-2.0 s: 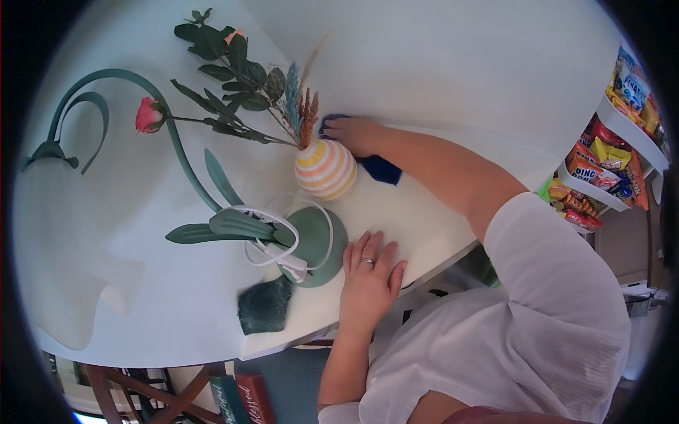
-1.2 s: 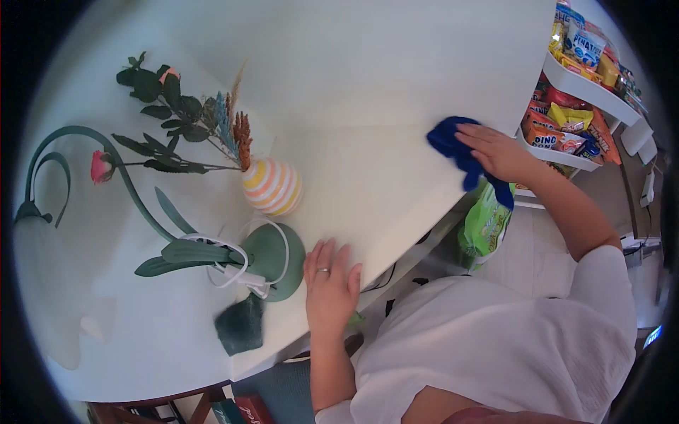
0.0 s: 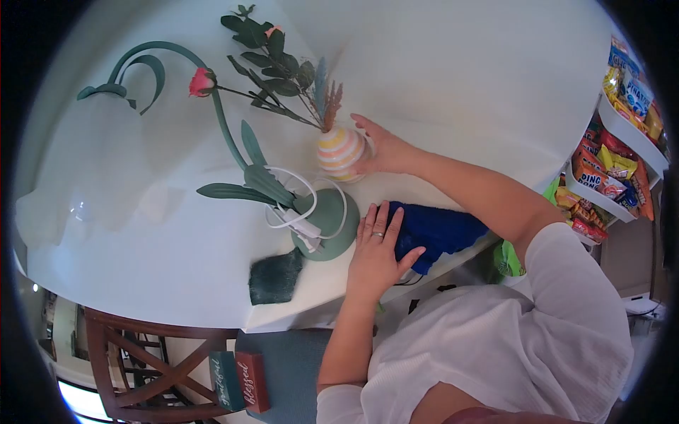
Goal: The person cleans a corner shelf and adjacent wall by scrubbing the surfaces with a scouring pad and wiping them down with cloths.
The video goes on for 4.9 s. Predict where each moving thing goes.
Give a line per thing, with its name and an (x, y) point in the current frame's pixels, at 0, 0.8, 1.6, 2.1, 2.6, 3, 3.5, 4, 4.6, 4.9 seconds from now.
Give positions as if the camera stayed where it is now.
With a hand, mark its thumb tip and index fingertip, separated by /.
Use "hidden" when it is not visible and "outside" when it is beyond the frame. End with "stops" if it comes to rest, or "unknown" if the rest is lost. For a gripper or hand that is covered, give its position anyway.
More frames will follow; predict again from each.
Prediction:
dark blue cloth: (435, 231) (435, 231) (435, 231) (382, 226) (362, 131) (337, 140) (349, 127) (327, 169) (360, 190) (384, 235)
striped vase with flowers: (343, 154) (386, 139) (451, 130) stops
right hand: (355, 172)/(351, 118) (391, 164)/(389, 111) (455, 153)/(466, 103) (408, 246)/(393, 222) (373, 138)/(368, 119) (350, 148)/(339, 135) (363, 130)/(350, 117) (342, 165)/(324, 166) (383, 196)/(360, 194) (410, 240)/(386, 243)

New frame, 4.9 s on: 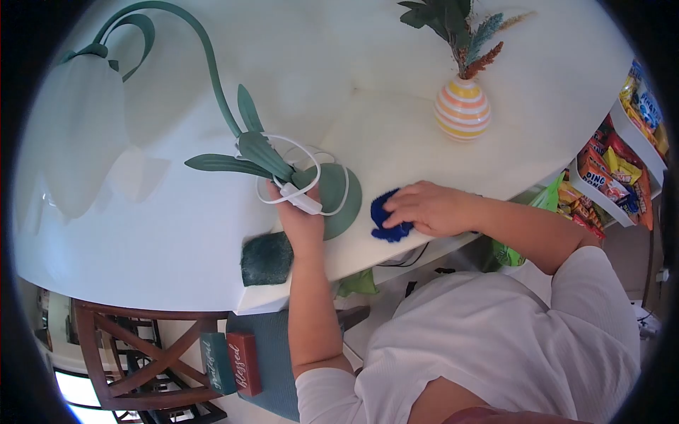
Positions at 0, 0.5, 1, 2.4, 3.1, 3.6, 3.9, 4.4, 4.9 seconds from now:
dark blue cloth: (388, 215) (419, 166) (369, 104) (404, 194) (414, 166) (426, 166) (425, 176) (377, 142) (378, 171)
left hand: (315, 183)/(271, 169) (315, 183)/(272, 168) (316, 184)/(272, 170) (316, 183)/(272, 171) (316, 182)/(275, 171) (316, 182)/(273, 172) (316, 182)/(276, 172) (314, 178)/(290, 172) (310, 167)/(290, 164)
right hand: (416, 223)/(391, 224) (426, 156)/(403, 124) (359, 117)/(353, 102) (428, 200)/(406, 201) (431, 185)/(409, 179) (443, 183)/(420, 179) (441, 191)/(418, 187) (351, 121)/(345, 108) (383, 204)/(373, 185)

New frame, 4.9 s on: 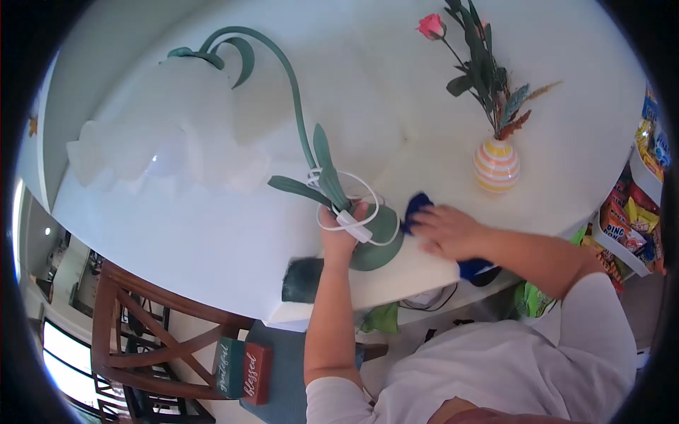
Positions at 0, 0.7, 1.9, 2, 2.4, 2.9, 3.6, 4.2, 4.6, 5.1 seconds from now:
dark blue cloth: (421, 215) (465, 263) (470, 260) (471, 260) (470, 260) (472, 260) (472, 261) (448, 213) (414, 234) (362, 266)
green flower-shaped lamp: (333, 189) (345, 170) (404, 111) (406, 112) (407, 114) (413, 107) (411, 113) (409, 120) stops
dark green scouring pad: (302, 280) (302, 280) (302, 280) (302, 280) (302, 280) (302, 280) (302, 280) (302, 280) (311, 274) (279, 292)
left hand: (365, 204)/(348, 199) (369, 191)/(354, 180) (423, 122)/(408, 117) (424, 122)/(409, 117) (427, 125)/(404, 118) (385, 108)/(361, 100) (340, 28)/(314, 23) (336, 154)/(340, 158) (329, 266)/(313, 260) (283, 282)/(284, 277)
right hand: (422, 245)/(415, 228) (427, 249)/(434, 247) (430, 248)/(436, 247) (430, 248)/(436, 247) (430, 248)/(435, 247) (431, 249)/(433, 246) (430, 246)/(432, 242) (436, 226)/(434, 206) (376, 214)/(372, 195) (368, 282)/(353, 275)

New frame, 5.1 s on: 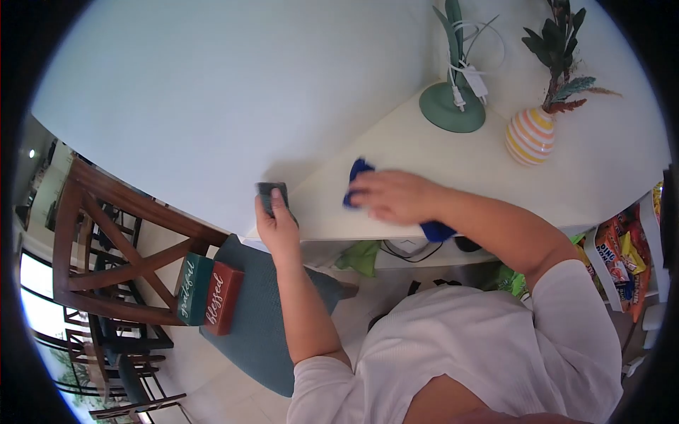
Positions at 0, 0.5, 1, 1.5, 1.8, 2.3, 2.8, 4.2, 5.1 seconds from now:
dark blue cloth: (371, 191) (471, 179) (334, 229) (293, 217) (474, 195) (600, 212) (554, 180) (563, 192) (573, 183)
dark green scouring pad: (273, 199) (255, 219) (219, 267) (234, 258) (313, 183) (345, 173) (343, 160) (480, 153) (489, 165)
left hand: (276, 192)/(276, 187) (241, 238)/(241, 218) (207, 297)/(202, 274) (224, 275)/(208, 265) (301, 191)/(292, 174) (326, 178)/(319, 167) (333, 178)/(323, 165) (448, 186)/(471, 170) (460, 180)/(461, 166)
right hand: (375, 210)/(360, 199) (463, 180)/(455, 153) (295, 225)/(275, 218) (310, 246)/(289, 233) (474, 233)/(465, 212) (614, 191)/(604, 188) (553, 196)/(558, 182) (565, 190)/(571, 179) (531, 216)/(535, 210)

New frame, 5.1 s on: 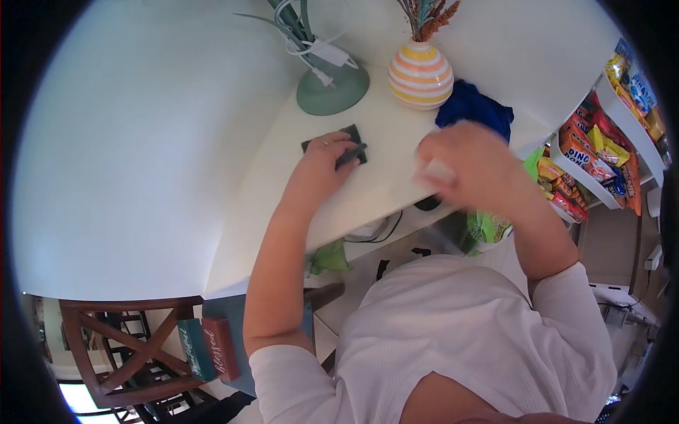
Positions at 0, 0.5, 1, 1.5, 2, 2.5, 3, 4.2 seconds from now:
dark blue cloth: (475, 112) (474, 110) (472, 109) (473, 107) (473, 108) (473, 107) (473, 123) (322, 190)
dark green scouring pad: (345, 148) (350, 136) (358, 142) (359, 142) (359, 141) (368, 150) (337, 141) (206, 247)
left hand: (352, 164)/(350, 148) (358, 146)/(344, 137) (356, 149)/(350, 141) (355, 147)/(353, 144) (357, 148)/(354, 144) (360, 152)/(357, 145) (335, 143)/(329, 137) (208, 280)/(200, 267)
right hand: (429, 179)/(434, 168) (447, 123)/(452, 119) (446, 123)/(452, 119) (447, 124)/(452, 119) (447, 124)/(452, 119) (447, 124)/(452, 120) (463, 115)/(464, 101) (295, 175)/(285, 143)

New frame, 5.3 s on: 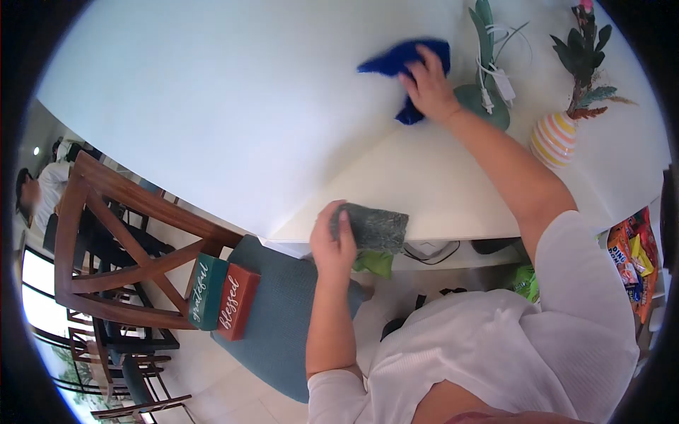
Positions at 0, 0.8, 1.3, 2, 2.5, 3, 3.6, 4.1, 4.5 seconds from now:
dark blue cloth: (403, 66) (378, 108) (335, 123) (285, 192) (420, 143) (448, 146) stops
dark green scouring pad: (372, 228) (381, 227) (380, 227) (381, 228) (382, 226) (381, 189) (385, 41) (383, 66) (393, 79)
left hand: (339, 213)/(337, 204) (352, 214)/(347, 204) (351, 216)/(347, 207) (354, 217)/(350, 208) (365, 203)/(354, 193) (379, 152)/(386, 126) (390, 93)/(415, 65) (389, 111)/(410, 95) (392, 115)/(408, 95)
right hand: (403, 81)/(399, 65) (373, 139)/(352, 145) (336, 152)/(319, 159) (276, 225)/(261, 222) (436, 168)/(425, 169) (443, 188)/(435, 189) stops

